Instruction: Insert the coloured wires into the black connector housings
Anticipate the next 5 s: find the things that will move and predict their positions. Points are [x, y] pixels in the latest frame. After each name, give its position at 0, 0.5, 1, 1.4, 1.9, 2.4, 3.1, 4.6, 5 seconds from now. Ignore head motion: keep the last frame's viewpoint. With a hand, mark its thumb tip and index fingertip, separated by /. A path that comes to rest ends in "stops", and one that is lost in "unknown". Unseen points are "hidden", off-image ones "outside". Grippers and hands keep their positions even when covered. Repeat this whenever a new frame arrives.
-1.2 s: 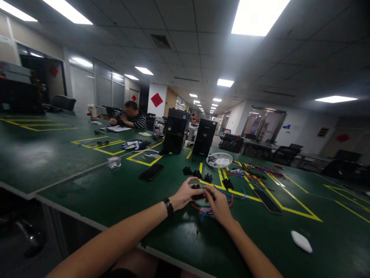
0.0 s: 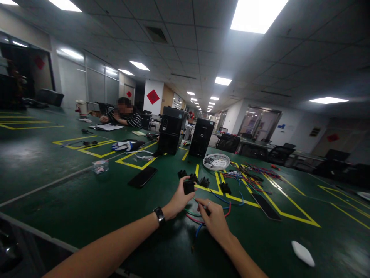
black connector housing: [189, 186] [185, 184] [178, 155] [212, 175] [217, 186] stops
black connector housing: [225, 188] [225, 188] [225, 188] [225, 188] [225, 188] [228, 186] [192, 190] [192, 181] [188, 180]
yellow-green wire: [195, 200] [193, 200] [193, 203] [212, 193] hidden hidden hidden hidden hidden
blue wire: hidden hidden hidden hidden hidden hidden [206, 193] [196, 199] [202, 198]
left hand: [195, 192]/[191, 178] [192, 185]/[190, 177] [172, 150]/[179, 150] [213, 163]/[214, 170] [219, 180]/[220, 176] [232, 188]/[231, 182] [201, 201]/[194, 179] [198, 185]/[195, 174] [190, 173]/[187, 169]
right hand: [200, 206]/[193, 201] [197, 207]/[191, 209] [199, 209]/[196, 212] [209, 204]/[208, 200] [212, 201]/[211, 201] [226, 194]/[224, 194] [211, 198]/[209, 194] [201, 203]/[197, 207] [203, 198]/[198, 202]

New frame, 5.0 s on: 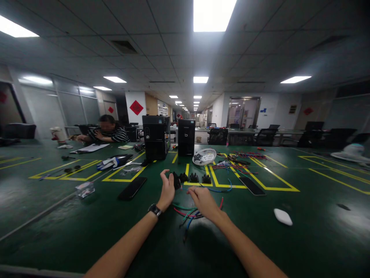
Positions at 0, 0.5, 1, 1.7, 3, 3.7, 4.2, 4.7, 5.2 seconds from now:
black connector housing: [172, 177] [172, 177] [172, 177] [176, 176] [178, 186] [177, 183] stops
black connector housing: [175, 181] [202, 166] [209, 173] [218, 180] stops
blue wire: [188, 193] hidden hidden [206, 182] [187, 193] [185, 193] stops
left hand: [173, 173]/[171, 170] [194, 157]/[196, 161] unknown
right hand: [189, 192]/[185, 197] [189, 197]/[189, 198] [215, 191]/[211, 190] [209, 185]/[206, 184] [192, 196]/[188, 195] [191, 197]/[187, 196] [190, 198]/[185, 197] stops

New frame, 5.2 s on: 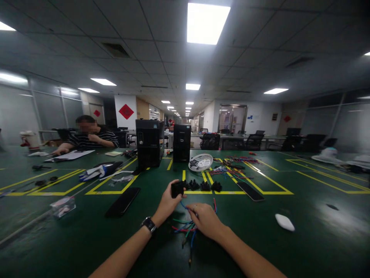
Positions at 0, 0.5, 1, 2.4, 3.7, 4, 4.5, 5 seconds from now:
black connector housing: [177, 189] [177, 190] [174, 191] [167, 186] stops
black connector housing: [185, 185] [185, 185] [185, 185] [187, 183] [179, 196] [179, 198] [174, 193] [175, 188]
blue wire: [184, 205] [185, 205] [179, 210] [182, 215] hidden hidden hidden hidden
left hand: [182, 193]/[179, 181] [183, 193]/[178, 181] [172, 185]/[178, 189] [189, 188]/[190, 180] [186, 202]/[182, 189] [184, 201]/[184, 192] [182, 193]/[179, 188] [166, 175]/[172, 177]
right hand: [191, 211]/[184, 209] [192, 210]/[185, 208] [187, 216]/[183, 214] [191, 226]/[189, 228] [194, 208]/[188, 201] [192, 212]/[184, 206] [188, 211]/[183, 205] [188, 209]/[183, 206]

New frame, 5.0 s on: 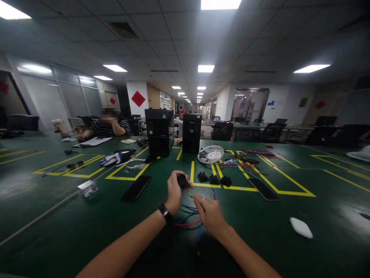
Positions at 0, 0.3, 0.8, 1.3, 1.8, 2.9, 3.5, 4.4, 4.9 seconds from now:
black connector housing: [182, 181] [183, 171] [195, 183] [195, 183] [195, 183] [195, 183] [195, 183] hidden hidden
black connector housing: [202, 178] [202, 178] [202, 178] [203, 174] [187, 186] [182, 188] [180, 186] [207, 183] [205, 183]
yellow-green wire: [192, 196] [200, 199] [213, 205] [213, 205] hidden hidden hidden hidden hidden
red wire: [188, 224] [188, 224] [188, 224] [188, 224] [194, 217] [195, 197] [191, 198] [190, 208] [189, 213]
left hand: [174, 169]/[179, 171] [179, 161]/[182, 164] [192, 169]/[192, 173] [206, 179]/[208, 171] [190, 189]/[188, 177] [189, 194]/[186, 183] [185, 185]/[183, 182] [209, 172]/[209, 178] [218, 184]/[218, 176]
right hand: [195, 204]/[190, 199] [189, 213]/[187, 211] [201, 233]/[191, 233] [199, 235]/[194, 236] [196, 208]/[193, 210] [199, 203]/[193, 198] [194, 204]/[188, 198] [198, 212]/[195, 209] [199, 213]/[199, 207]

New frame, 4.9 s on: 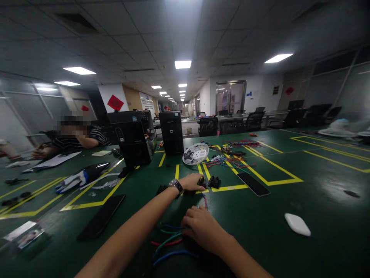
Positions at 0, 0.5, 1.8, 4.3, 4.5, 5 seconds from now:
black connector housing: [202, 182] [179, 179] [157, 209] [204, 180] stops
black connector housing: [214, 182] [214, 182] [214, 182] [214, 182] [214, 182] [219, 173]
green wire: [169, 239] [169, 239] [171, 220] hidden hidden hidden
left hand: [205, 189]/[205, 179] [183, 185]/[180, 172] [164, 219]/[160, 197] [212, 167]/[211, 164] [216, 171]/[214, 170] [225, 182]/[222, 171]
right hand: [184, 234]/[183, 226] [182, 235]/[176, 226] [178, 223]/[176, 220] [178, 235]/[178, 223] [177, 236]/[178, 223] [185, 220]/[184, 218]

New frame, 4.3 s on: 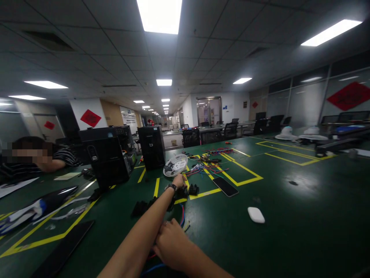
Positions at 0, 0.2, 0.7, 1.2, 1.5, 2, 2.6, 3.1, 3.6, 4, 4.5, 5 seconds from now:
black connector housing: [193, 189] [193, 189] [194, 181] [132, 205] [120, 222] [133, 224] stops
green wire: hidden hidden hidden [161, 215] [157, 213] [146, 228] [148, 227] [155, 218] [149, 224] [151, 220] [147, 228] [148, 227]
left hand: [189, 175]/[188, 173] [193, 179]/[191, 179] [198, 188]/[196, 179] [137, 205]/[129, 197] [129, 219]/[116, 217] [129, 223]/[127, 217] [132, 224]/[128, 215] [132, 224]/[129, 215] [131, 224]/[128, 215] [131, 223]/[128, 215] [131, 223]/[128, 215] [136, 224]/[133, 215]
right hand: [151, 250]/[153, 238] [151, 251]/[152, 237] [159, 232]/[159, 230] [167, 216]/[166, 217] [163, 216]/[162, 218] [150, 235]/[150, 234] [152, 233]/[152, 231] [162, 218]/[161, 218] [156, 227]/[154, 226] [160, 222]/[158, 221] [154, 230]/[152, 228] [153, 232]/[151, 229]

